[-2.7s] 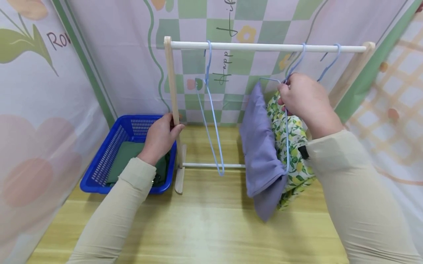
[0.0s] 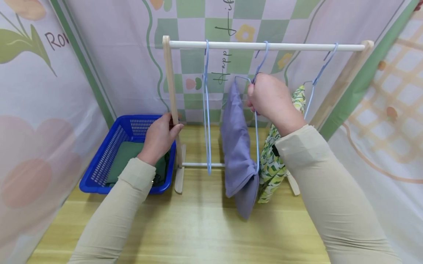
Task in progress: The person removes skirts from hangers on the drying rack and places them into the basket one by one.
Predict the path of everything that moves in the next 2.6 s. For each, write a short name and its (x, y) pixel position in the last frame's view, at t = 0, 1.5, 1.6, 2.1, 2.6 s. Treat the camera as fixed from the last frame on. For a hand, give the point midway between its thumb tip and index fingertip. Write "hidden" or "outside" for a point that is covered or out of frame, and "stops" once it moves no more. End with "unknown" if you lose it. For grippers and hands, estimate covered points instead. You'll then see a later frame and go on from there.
purple skirt: (239, 149) (224, 150) (223, 150) (220, 150) (218, 150)
light blue wire hanger: (256, 117) (238, 117) (237, 116) (233, 116) (230, 116)
right hand: (260, 90) (241, 89) (240, 90) (236, 90) (232, 89)

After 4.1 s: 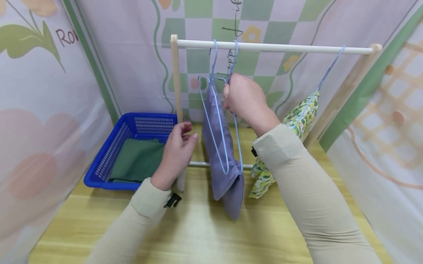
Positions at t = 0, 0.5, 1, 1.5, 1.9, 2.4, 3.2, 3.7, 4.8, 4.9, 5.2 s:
left hand: (203, 129) (208, 141) (212, 145) (215, 151) (215, 149) (211, 150) (208, 148) (208, 146) (206, 150) (206, 151) (205, 156)

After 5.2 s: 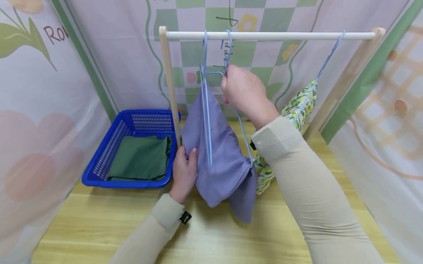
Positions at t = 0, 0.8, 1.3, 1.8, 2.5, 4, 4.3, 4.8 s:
purple skirt: (217, 153) (212, 156) (206, 158) (200, 154) (194, 149) (183, 153) (162, 175) (165, 176)
light blue wire hanger: (239, 114) (239, 114) (240, 113) (240, 113) (242, 113) (247, 112) (244, 114) (244, 115)
left hand: (202, 151) (190, 154) (177, 154) (168, 153) (145, 148) (115, 144) (115, 140) (118, 122)
right hand: (235, 80) (235, 80) (237, 80) (237, 80) (239, 80) (247, 78) stops

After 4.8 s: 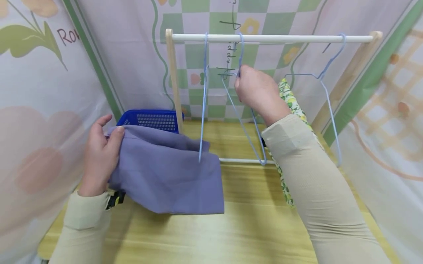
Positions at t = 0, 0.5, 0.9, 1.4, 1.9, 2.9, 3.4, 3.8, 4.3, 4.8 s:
purple skirt: (169, 172) (167, 172) (168, 171) (170, 171) (171, 171) (173, 171) (169, 163) (165, 156) (160, 147) (154, 148)
left hand: (125, 120) (143, 119) (152, 123) (156, 125) (154, 126) (153, 124) (156, 107) (160, 91) (159, 73) (158, 68)

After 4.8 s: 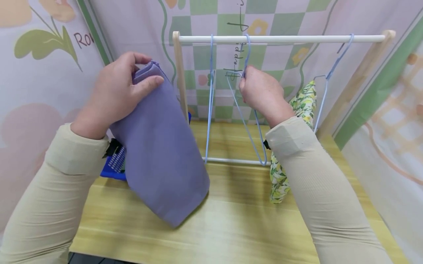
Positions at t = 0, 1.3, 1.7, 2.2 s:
purple skirt: (160, 147) (164, 139) (161, 142) (161, 124)
left hand: (165, 69) (169, 75) (161, 72) (154, 55)

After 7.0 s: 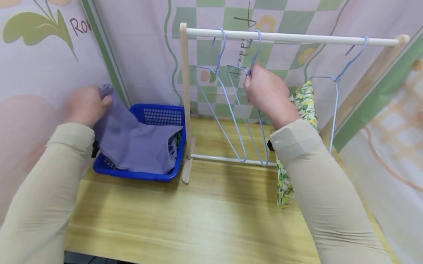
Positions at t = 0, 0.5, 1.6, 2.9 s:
purple skirt: (133, 143) (148, 146) (155, 149) (156, 151)
left hand: (114, 100) (148, 108) (183, 145) (186, 143)

